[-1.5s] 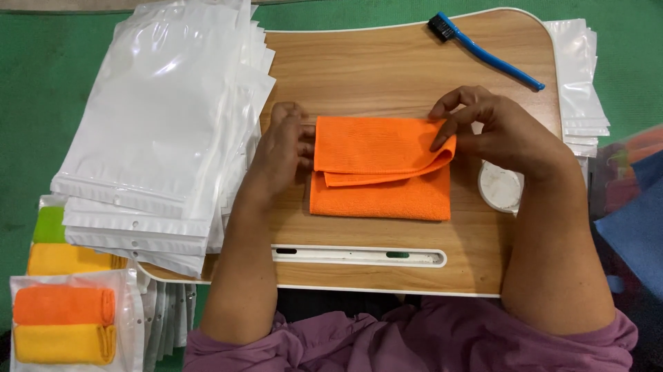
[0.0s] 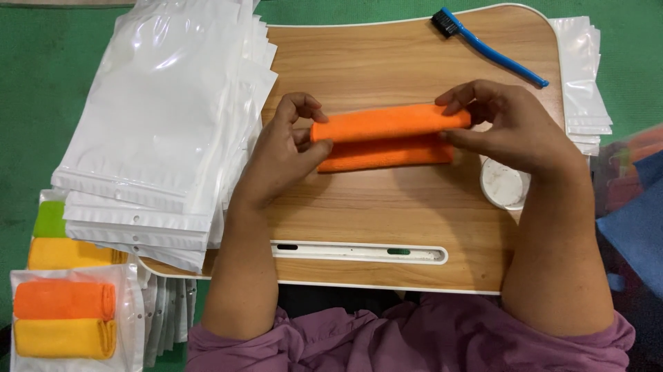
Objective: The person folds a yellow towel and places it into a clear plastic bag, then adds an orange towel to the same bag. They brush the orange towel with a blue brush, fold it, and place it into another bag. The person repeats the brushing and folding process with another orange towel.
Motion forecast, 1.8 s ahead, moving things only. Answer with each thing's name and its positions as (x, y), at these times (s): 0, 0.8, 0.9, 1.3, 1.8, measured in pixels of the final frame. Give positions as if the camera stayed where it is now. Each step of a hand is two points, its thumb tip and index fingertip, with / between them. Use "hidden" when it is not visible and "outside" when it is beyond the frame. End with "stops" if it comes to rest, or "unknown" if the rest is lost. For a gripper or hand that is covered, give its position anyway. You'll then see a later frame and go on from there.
orange towel: (387, 134) (393, 141) (397, 140) (397, 139) (424, 109)
blue brush: (488, 52) (488, 52) (488, 52) (488, 52) (541, 39)
left hand: (324, 141)/(319, 114) (330, 144)/(330, 111) (337, 137)/(343, 105) (355, 143)/(337, 94) (382, 106)/(368, 68)
right hand: (448, 131)/(449, 118) (443, 155)/(436, 105) (442, 152)/(437, 104) (472, 94)/(475, 77) (531, 78)/(533, 63)

